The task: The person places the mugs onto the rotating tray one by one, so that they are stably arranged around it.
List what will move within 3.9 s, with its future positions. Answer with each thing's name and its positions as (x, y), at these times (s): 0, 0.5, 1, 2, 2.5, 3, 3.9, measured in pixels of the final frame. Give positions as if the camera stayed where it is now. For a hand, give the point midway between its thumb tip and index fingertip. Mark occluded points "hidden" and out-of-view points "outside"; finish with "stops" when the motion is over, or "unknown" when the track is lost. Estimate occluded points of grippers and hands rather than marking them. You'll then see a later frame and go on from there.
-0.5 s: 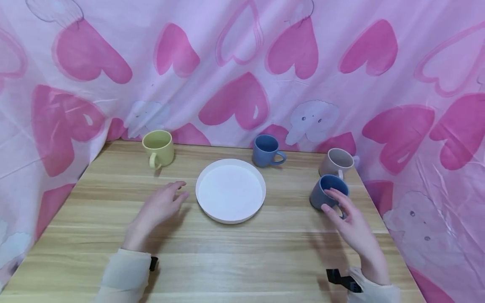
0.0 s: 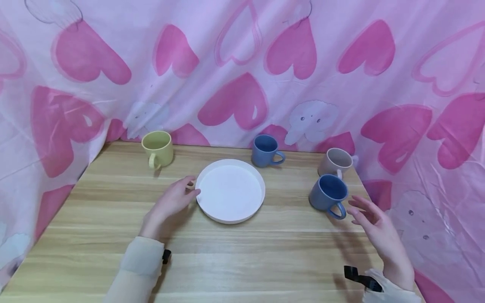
blue mug: (328, 194) (328, 194) (327, 193) (328, 191) (335, 186) (317, 173) (263, 163)
right hand: (355, 205) (353, 210) (342, 215) (343, 209) (352, 206) (334, 192) (278, 181)

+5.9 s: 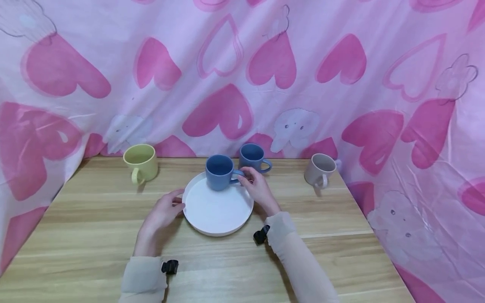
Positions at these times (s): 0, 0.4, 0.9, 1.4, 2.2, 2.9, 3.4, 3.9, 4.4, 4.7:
grey mug: (320, 170) (320, 170) (320, 170) (320, 170) (321, 170) (320, 172) (321, 175) (320, 174) (305, 169) (289, 171)
right hand: (240, 174) (253, 181) (309, 185) (331, 184) (324, 183) (323, 184) (326, 187) (328, 188) (319, 188) (307, 189)

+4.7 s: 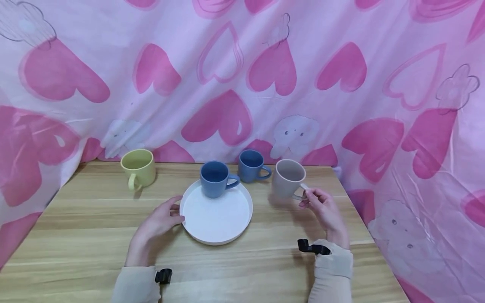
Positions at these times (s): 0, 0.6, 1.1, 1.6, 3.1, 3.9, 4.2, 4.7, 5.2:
grey mug: (288, 178) (265, 182) (248, 186) (237, 190) (241, 189) (234, 187) stops
right hand: (306, 196) (285, 197) (268, 200) (256, 203) (246, 213) (255, 207) (270, 195) (274, 174) (265, 178)

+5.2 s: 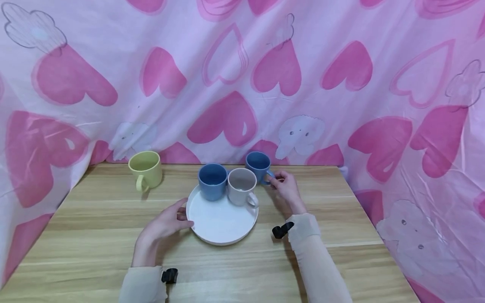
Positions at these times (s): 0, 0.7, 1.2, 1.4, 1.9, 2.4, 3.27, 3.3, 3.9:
blue mug: (258, 167) (259, 168) (261, 170) (263, 171) (269, 172) (278, 176) stops
right hand: (270, 178) (269, 182) (271, 182) (274, 183) (280, 185) (288, 188) (294, 191) stops

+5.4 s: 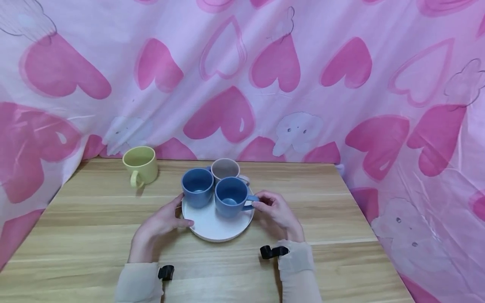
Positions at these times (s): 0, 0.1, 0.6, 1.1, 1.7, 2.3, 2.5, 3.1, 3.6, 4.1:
left hand: (190, 206) (190, 206) (189, 206) (189, 206) (189, 206) (189, 207) (189, 207) (172, 192) (137, 180) (130, 176)
right hand: (254, 204) (251, 204) (250, 202) (249, 194) (256, 189) (257, 198) (254, 201) stops

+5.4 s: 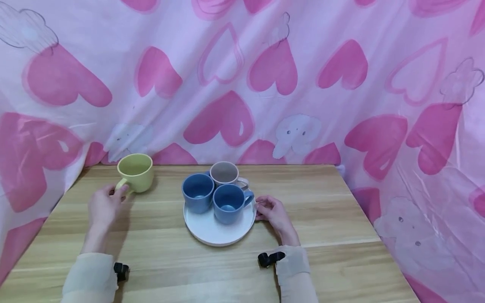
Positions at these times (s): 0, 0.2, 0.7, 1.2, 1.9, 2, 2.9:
yellow-green mug: (136, 173) (134, 174) (138, 182) (152, 206) (191, 214) (196, 217) (209, 218)
left hand: (122, 188) (117, 189) (114, 199) (124, 219) (167, 219) (171, 220) (186, 220)

